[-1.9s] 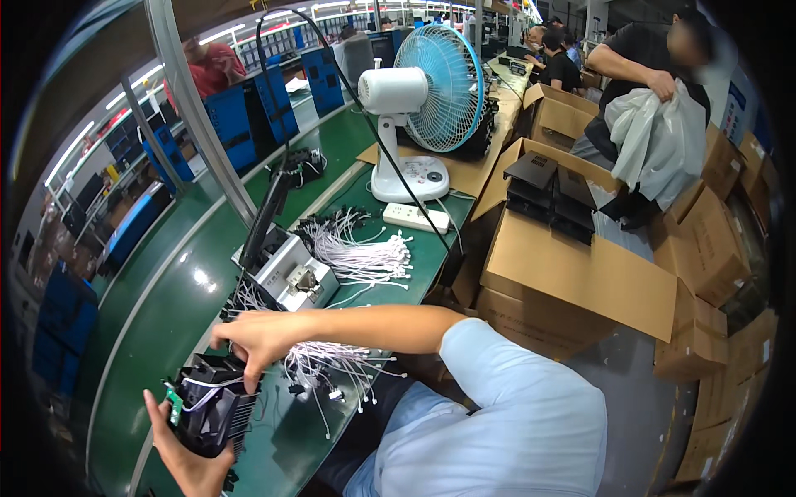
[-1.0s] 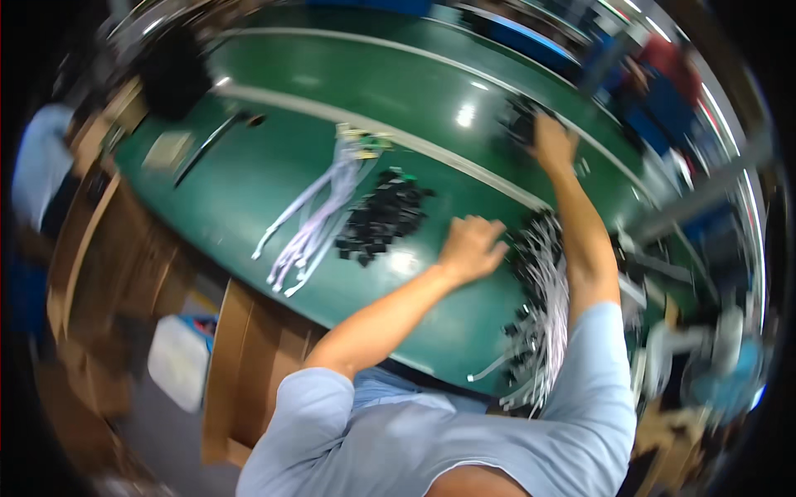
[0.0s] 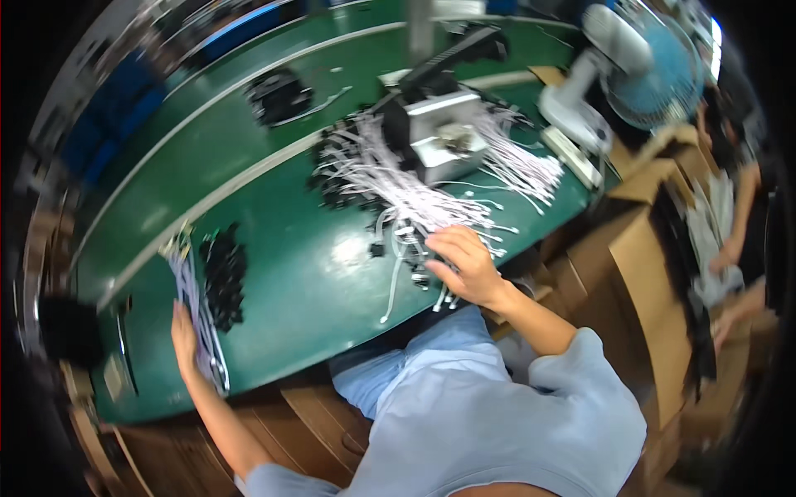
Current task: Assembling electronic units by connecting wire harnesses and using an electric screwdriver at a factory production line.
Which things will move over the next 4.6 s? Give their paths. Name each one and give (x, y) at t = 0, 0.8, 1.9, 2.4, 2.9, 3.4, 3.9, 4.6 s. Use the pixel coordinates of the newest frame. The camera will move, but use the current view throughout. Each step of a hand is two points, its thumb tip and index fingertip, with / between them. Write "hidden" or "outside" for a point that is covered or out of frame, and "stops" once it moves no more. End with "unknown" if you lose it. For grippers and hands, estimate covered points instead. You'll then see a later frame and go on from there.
lavender ribbon cable bundle: hidden hidden hidden hidden hidden (148, 206) (306, 296) (168, 422)
lavender ribbon cable bundle: hidden hidden hidden hidden hidden (228, 159) (369, 221) (347, 120)
yellow rubber band: hidden hidden hidden hidden hidden (86, 129) (167, 193) (59, 404)
yellow rubber band: hidden hidden hidden hidden hidden (160, 90) (243, 145) hidden
left hand: (185, 300)/(180, 293) (295, 294)/(281, 309) (271, 310)/(273, 315) (202, 280)/(206, 283) unknown
right hand: (436, 264)/(435, 244) (465, 186)/(465, 163) unknown

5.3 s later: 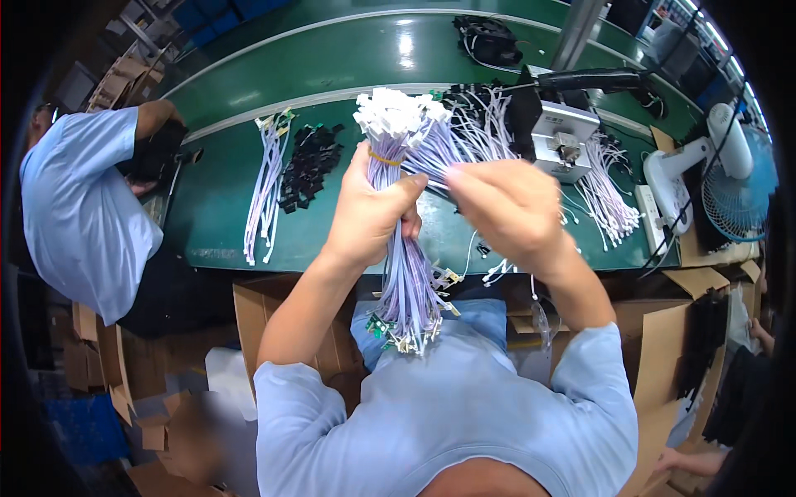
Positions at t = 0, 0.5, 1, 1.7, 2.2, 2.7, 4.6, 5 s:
lavender ribbon cable bundle: (400, 230) (451, 235) (440, 229) (425, 235) (467, 245) (431, 268) (199, 84) (255, 143)
yellow rubber band: (384, 159) (428, 169) (443, 154) (493, 159) (551, 156) hidden hidden hidden
left hand: (421, 179)/(402, 153) (458, 194)/(430, 150) (441, 168)/(424, 132) (459, 172)/(446, 148) (501, 214)/(500, 193) (431, 199)/(449, 167) (212, 62)/(209, 49) (251, 175)/(249, 155)
right hand: (477, 182)/(463, 166) (449, 186)/(464, 183) (454, 176)/(459, 165) (513, 175)/(498, 179) (554, 161)/(551, 168) (530, 225)/(506, 218) (448, 272)/(436, 279) (430, 307)/(424, 314)

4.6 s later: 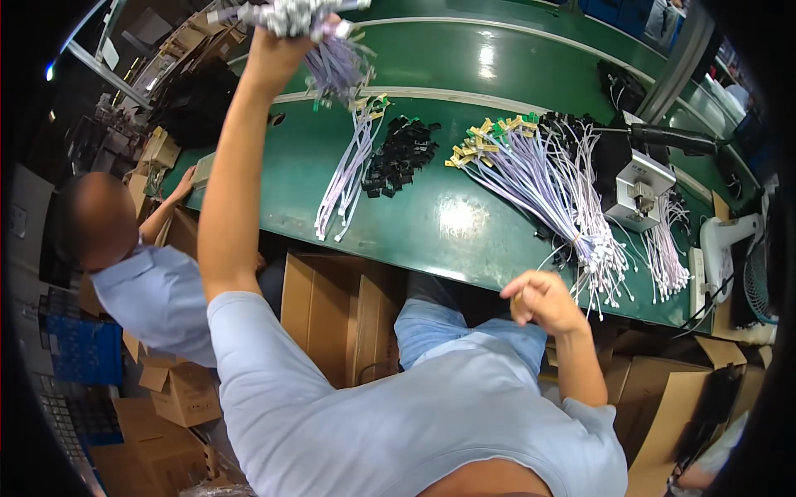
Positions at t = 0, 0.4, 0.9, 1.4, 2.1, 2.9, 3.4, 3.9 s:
lavender ribbon cable bundle: (321, 43) (352, 120) (371, 143) stops
left hand: (334, 27)/(334, 14) (338, 150)/(340, 130) (403, 266)/(402, 243) (489, 343)/(495, 331) (510, 333)/(522, 311) (514, 328)/(516, 319) (519, 330)/(515, 324) (511, 238)/(530, 230)
right hand: (522, 290)/(507, 294) (489, 320)/(480, 325) (489, 329)/(471, 313) (529, 339)/(494, 331) (524, 334)/(527, 319) (525, 330)/(523, 316) (527, 324)/(529, 311) (625, 345)/(628, 342)

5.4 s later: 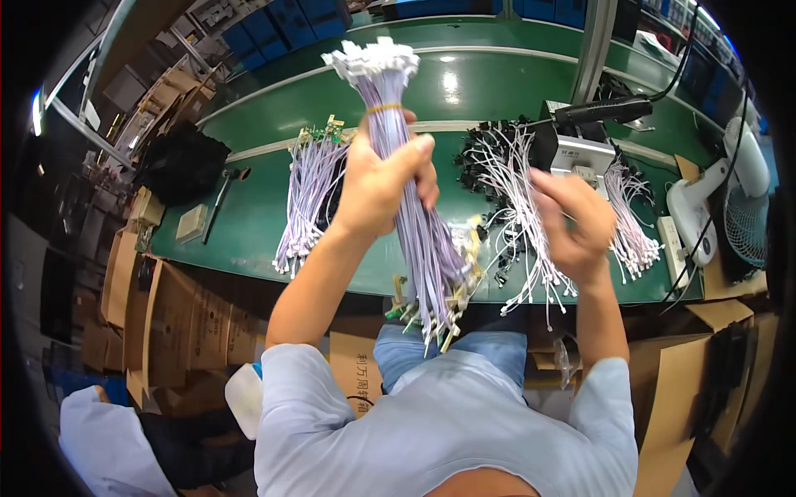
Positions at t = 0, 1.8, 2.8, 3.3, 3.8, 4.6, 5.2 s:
lavender ribbon cable bundle: (408, 193) (477, 274) (440, 251) (318, 215) (311, 136) (328, 170) (327, 177)
yellow rubber band: (384, 108) (576, 206) hidden hidden hidden hidden hidden
left hand: (428, 142)/(410, 120) (511, 271)/(517, 236) (432, 254)/(455, 237) (296, 182)/(314, 167) (302, 147)/(307, 134) (342, 208)/(352, 187) (447, 171)/(447, 159)
right hand: (540, 195)/(535, 173) (589, 205)/(584, 210) (537, 215)/(503, 227) (546, 193)/(531, 221) (509, 306)/(507, 318) (530, 339)/(525, 352) (604, 336)/(601, 338)

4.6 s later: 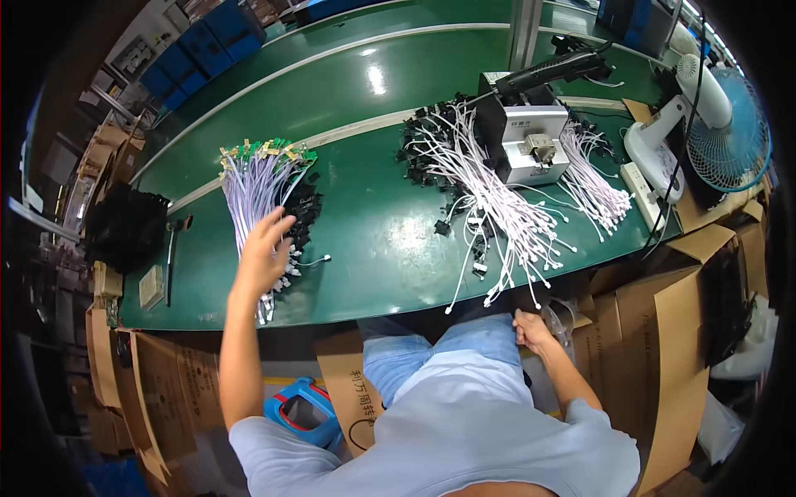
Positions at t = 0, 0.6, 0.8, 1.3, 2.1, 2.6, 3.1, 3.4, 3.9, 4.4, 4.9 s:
bunch of white wires with black connectors: (483, 193) (483, 193) (483, 193) (483, 193) (483, 193) (483, 193) (483, 193) (483, 193) (469, 189) (468, 182) (475, 178)
single white wire with black connector: hidden hidden hidden hidden (476, 233) (527, 146) (504, 133) (505, 159) (502, 177) hidden hidden
left hand: (288, 242)/(291, 217) (385, 171)/(382, 159) (378, 177)/(375, 168) (391, 182)/(387, 180) (434, 193)/(428, 182) (460, 234)/(466, 215) (442, 210)/(426, 186) (470, 220)/(465, 191) (445, 203)/(428, 163) (420, 182)/(421, 150) (428, 196)/(432, 152)
right hand: (515, 312)/(514, 325) (588, 286)/(585, 288) (623, 266)/(616, 263) (504, 331)/(502, 326) (487, 201)/(492, 197) (530, 122)/(526, 104) (483, 80)/(480, 69) (457, 118)/(454, 122) (443, 130)/(448, 119) (476, 207)/(487, 200) (473, 190)/(500, 172)

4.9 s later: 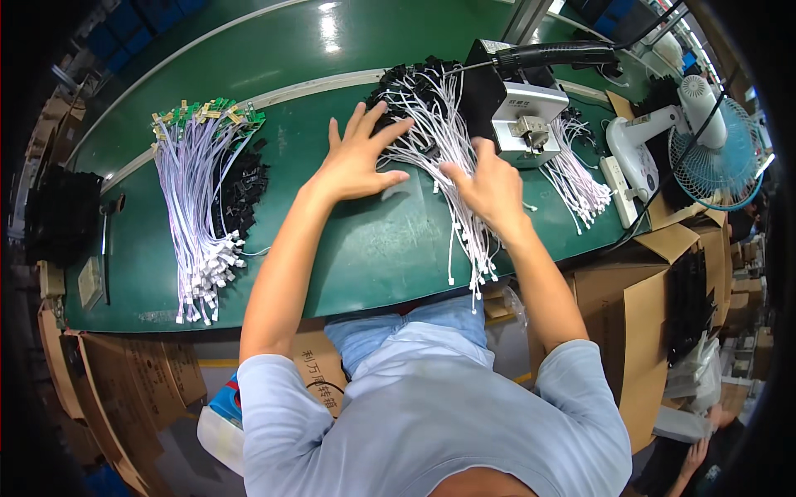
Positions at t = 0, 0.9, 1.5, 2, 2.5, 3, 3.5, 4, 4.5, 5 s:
bunch of white wires with black connectors: (448, 155) (421, 171) (410, 173) (413, 160) (321, 49) (360, 122) (352, 133) (364, 126) (358, 131) (373, 130)
left hand: (392, 172)/(402, 121) (394, 195)/(420, 149) (396, 166)/(433, 141) (405, 152)/(415, 146) (342, 25)/(335, 5) (370, 161)/(369, 99) (373, 171)/(372, 114) (394, 134)/(395, 98) (383, 133)/(385, 101) (403, 131)/(391, 91)
right hand: (446, 169)/(477, 151) (430, 103)/(444, 102) (460, 156)/(459, 138) (520, 166)/(505, 157) (490, 69)/(476, 49) (368, 164)/(378, 112) (364, 139)/(363, 121) (376, 90)/(369, 79) (368, 120)/(353, 100) outside

